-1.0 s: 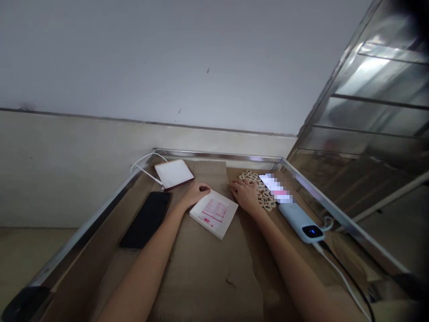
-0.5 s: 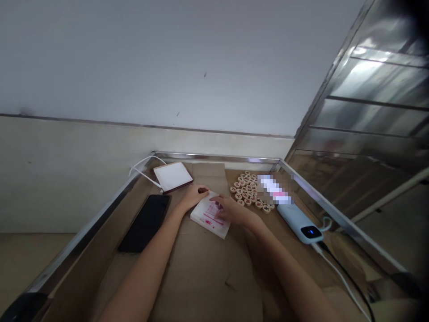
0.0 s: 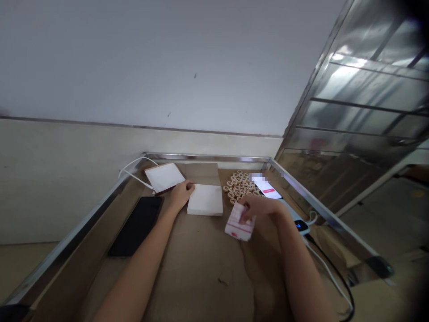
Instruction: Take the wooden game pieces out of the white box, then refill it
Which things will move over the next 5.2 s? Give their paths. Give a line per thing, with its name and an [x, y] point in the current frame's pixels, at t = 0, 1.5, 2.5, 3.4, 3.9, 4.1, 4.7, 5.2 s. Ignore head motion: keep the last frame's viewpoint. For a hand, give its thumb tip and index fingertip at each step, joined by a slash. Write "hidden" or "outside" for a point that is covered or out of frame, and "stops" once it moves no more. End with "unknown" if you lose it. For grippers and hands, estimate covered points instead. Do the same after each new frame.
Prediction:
white square box: [205, 200] [211, 204] [211, 204] [207, 210] [209, 217] stops
clear plastic packet with pink print: [240, 222] [209, 203] [209, 204] [205, 211] [207, 216] stops
round wooden game piece: hidden hidden hidden [230, 194] [204, 201] stops
round wooden game piece: hidden hidden hidden hidden hidden hidden [229, 190] [210, 199]
left hand: [193, 186]/[194, 184] [208, 191]/[205, 190] [205, 195]/[206, 194] [201, 200]/[205, 192] [206, 195]/[208, 194] [206, 194]/[208, 195] [207, 201]/[208, 197] [209, 197]/[210, 196]
right hand: [241, 220]/[240, 217] [214, 196]/[213, 193] [217, 194]/[217, 195] [230, 198]/[228, 195] [208, 206]/[205, 197] [211, 201]/[208, 196] [229, 192]/[228, 189] [214, 201]/[211, 197]

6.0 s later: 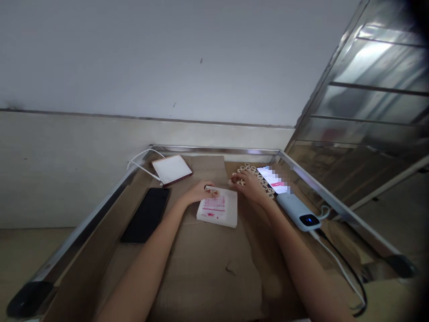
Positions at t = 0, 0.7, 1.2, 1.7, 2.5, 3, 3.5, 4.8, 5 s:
round wooden game piece: [231, 182] [223, 193] stops
round wooden game piece: hidden hidden [238, 185] [230, 196] [232, 197] stops
round wooden game piece: hidden hidden hidden hidden hidden hidden [244, 189] [223, 191] [219, 197]
left hand: [218, 196]/[218, 191] [217, 195]/[217, 190] [216, 196]/[217, 191] [218, 196]/[218, 191] [217, 196]/[218, 190] [215, 190]/[216, 191] [213, 186]/[213, 188] stops
right hand: [232, 184]/[232, 181] [226, 192]/[225, 188] [238, 184]/[241, 182] [231, 199]/[232, 194] [233, 200]/[232, 195] [245, 186]/[244, 183] [245, 187]/[244, 187] [224, 194]/[220, 189] [218, 200]/[218, 196]

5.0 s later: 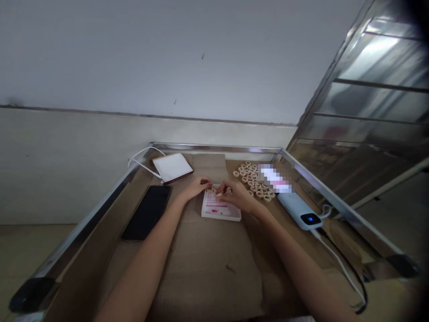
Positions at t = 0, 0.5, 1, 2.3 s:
round wooden game piece: [219, 195] [214, 195] [212, 195] [210, 193]
left hand: [213, 184]/[213, 187] [213, 184]/[213, 187] [213, 184]/[213, 187] [322, 241]/[328, 221]
right hand: [218, 198]/[219, 195] [215, 197]/[214, 195] [216, 199]/[214, 198] [323, 240]/[320, 240]

